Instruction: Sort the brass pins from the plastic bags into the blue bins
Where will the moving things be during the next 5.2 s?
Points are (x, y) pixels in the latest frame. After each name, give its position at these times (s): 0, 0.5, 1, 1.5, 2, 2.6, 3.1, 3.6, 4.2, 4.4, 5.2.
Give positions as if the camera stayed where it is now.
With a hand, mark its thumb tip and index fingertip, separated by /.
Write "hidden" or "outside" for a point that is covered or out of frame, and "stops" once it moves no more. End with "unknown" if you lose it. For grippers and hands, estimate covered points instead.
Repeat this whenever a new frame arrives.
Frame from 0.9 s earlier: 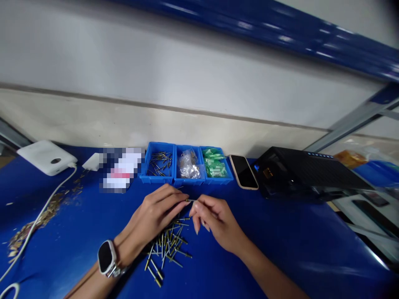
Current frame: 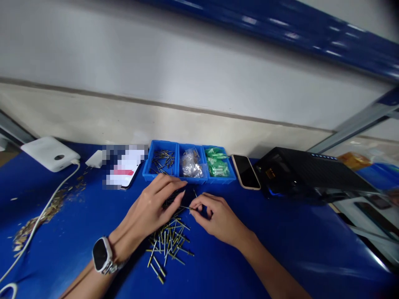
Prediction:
brass-tipped metal pin: (189, 208) (194, 199) (198, 202) (197, 199) hidden hidden hidden hidden hidden hidden hidden
brass-tipped metal pin: hidden hidden hidden hidden (190, 210) (195, 209) (193, 207) (198, 199) hidden hidden hidden
left hand: (182, 195)/(189, 184) (189, 202)/(195, 189) (194, 208)/(203, 197) (194, 206)/(199, 202) (165, 170)/(165, 157) (187, 204)/(193, 201) (192, 209)/(194, 207) (190, 210)/(201, 204) (181, 207)/(181, 189) (181, 209)/(183, 195) (183, 215)/(192, 207)
right hand: (194, 211)/(191, 212) (198, 198)/(197, 198) (197, 195)/(199, 202) (201, 193)/(207, 208) (197, 210)/(195, 208) (200, 211)/(201, 216) (197, 205)/(201, 214) (200, 190)/(199, 207) (191, 214)/(187, 208) (190, 219)/(186, 210) (193, 215)/(191, 217)

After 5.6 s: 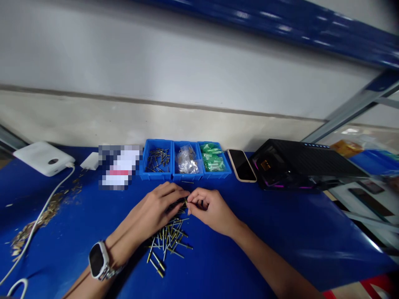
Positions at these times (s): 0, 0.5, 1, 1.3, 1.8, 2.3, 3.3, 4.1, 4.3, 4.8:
brass-tipped metal pin: (186, 201) (186, 202) (193, 200) (195, 203) hidden hidden hidden hidden hidden hidden
brass-tipped metal pin: hidden hidden hidden hidden (184, 205) (186, 203) (195, 198) hidden hidden hidden
brass-tipped metal pin: hidden hidden hidden hidden hidden hidden hidden (189, 208) (189, 199) (193, 202)
left hand: (182, 203)/(192, 195) (181, 205)/(190, 198) (188, 208)/(192, 206) (189, 210)/(196, 207) (176, 206)/(183, 200) (184, 204)/(187, 203) (192, 213)/(195, 201) (170, 180)/(175, 170) (182, 200)/(191, 193) (188, 206)/(193, 189)
right hand: (187, 205)/(188, 205) (186, 206)/(189, 208) (196, 193)/(202, 204) (195, 198)/(203, 205) (191, 207)/(191, 207) (189, 203)/(189, 209) (196, 188)/(204, 205) (195, 210)/(196, 214) (191, 203)/(190, 206) (193, 192)/(192, 198)

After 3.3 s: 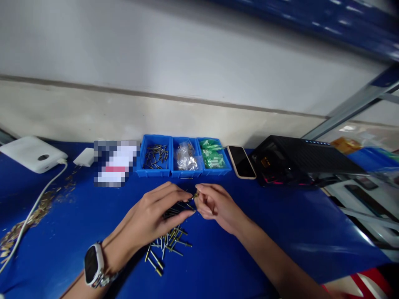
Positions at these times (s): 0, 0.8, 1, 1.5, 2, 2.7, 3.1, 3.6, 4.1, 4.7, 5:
brass-tipped metal pin: hidden (188, 205) (188, 197) (193, 200) (192, 194) (193, 198) hidden hidden hidden hidden hidden
brass-tipped metal pin: hidden hidden hidden hidden hidden hidden (189, 199) (192, 196) (188, 198) (190, 194) (164, 158)
left hand: (191, 211)/(195, 199) (169, 178)/(174, 167) (181, 198)/(190, 191) (188, 204)/(193, 187) (188, 203)/(197, 195) (189, 201)/(195, 195) (161, 167)/(161, 154) (184, 201)/(194, 193) (186, 202)/(189, 198) (182, 201)/(189, 194) (160, 170)/(161, 161)
right hand: (196, 186)/(204, 203) (195, 207)/(195, 211) (190, 200)/(190, 204) (193, 190)/(192, 195) (191, 188)/(192, 200) (191, 195)/(193, 208) (194, 201)/(192, 198) (188, 200)/(189, 202) (192, 198)/(197, 208) (198, 192)/(201, 222) (192, 200)/(201, 215)

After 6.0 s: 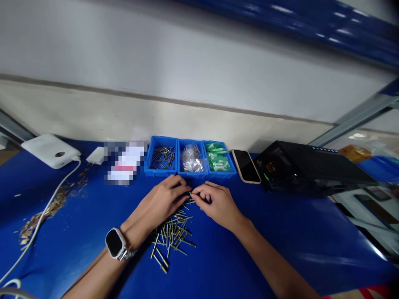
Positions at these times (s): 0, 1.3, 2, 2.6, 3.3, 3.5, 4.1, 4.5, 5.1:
brass-tipped metal pin: hidden hidden hidden (190, 199) (193, 197) (197, 197) (193, 188) (195, 197) (178, 163)
left hand: (189, 196)/(193, 192) (192, 201)/(198, 192) (187, 200)/(196, 193) (175, 175)/(173, 168) (191, 200)/(197, 195) (196, 203)/(201, 187) (193, 194)/(197, 181) (191, 196)/(197, 193) (171, 176)/(178, 165)
right hand: (194, 195)/(194, 197) (200, 201)/(211, 219) (200, 203)/(205, 228) (199, 200)/(197, 197) (198, 197)/(198, 201) (198, 192)/(200, 200) (195, 199)/(196, 211) (200, 201)/(204, 213) (207, 183)/(206, 195)

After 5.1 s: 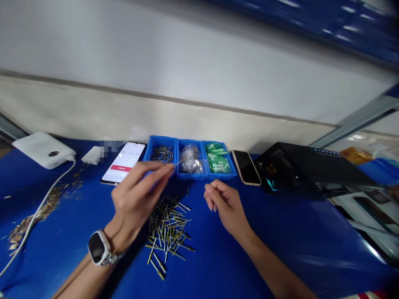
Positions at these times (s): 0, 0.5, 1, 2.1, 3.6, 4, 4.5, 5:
brass-tipped metal pin: (188, 190) (194, 190) (195, 191) (199, 194) hidden hidden hidden hidden
brass-tipped metal pin: hidden hidden hidden hidden (189, 201) (194, 197) (196, 207) (194, 201)
left hand: (170, 178)/(178, 167) (182, 187)/(187, 181) (193, 200)/(199, 189) (190, 202)/(195, 187) (184, 194)/(191, 186) (189, 199)/(195, 195) (193, 208)/(205, 191) (195, 207)/(196, 205)
right hand: (207, 185)/(206, 198) (198, 193)/(195, 195) (195, 193)/(193, 193) (206, 203)/(212, 218) (193, 203)/(193, 206) (193, 201)/(193, 196) (194, 201)/(196, 206) (201, 199)/(205, 209)

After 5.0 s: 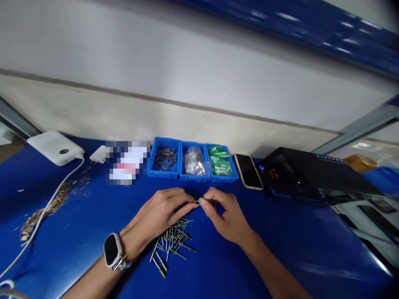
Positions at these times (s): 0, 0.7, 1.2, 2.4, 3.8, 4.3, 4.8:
brass-tipped metal pin: (196, 202) (182, 165) hidden hidden hidden hidden hidden
brass-tipped metal pin: hidden (185, 206) (191, 208) (203, 198) (195, 197) (194, 196) hidden
left hand: (197, 207)/(198, 205) (171, 180)/(180, 171) (184, 188)/(188, 184) (196, 207)/(203, 196) (193, 196)/(199, 182) (193, 202)/(200, 194) (198, 213)/(209, 206)
right hand: (202, 200)/(207, 209) (206, 196)/(208, 214) (198, 212)/(200, 217) (205, 191)/(209, 202) (195, 204)/(193, 199) (200, 199)/(200, 214) (202, 189)/(209, 209)

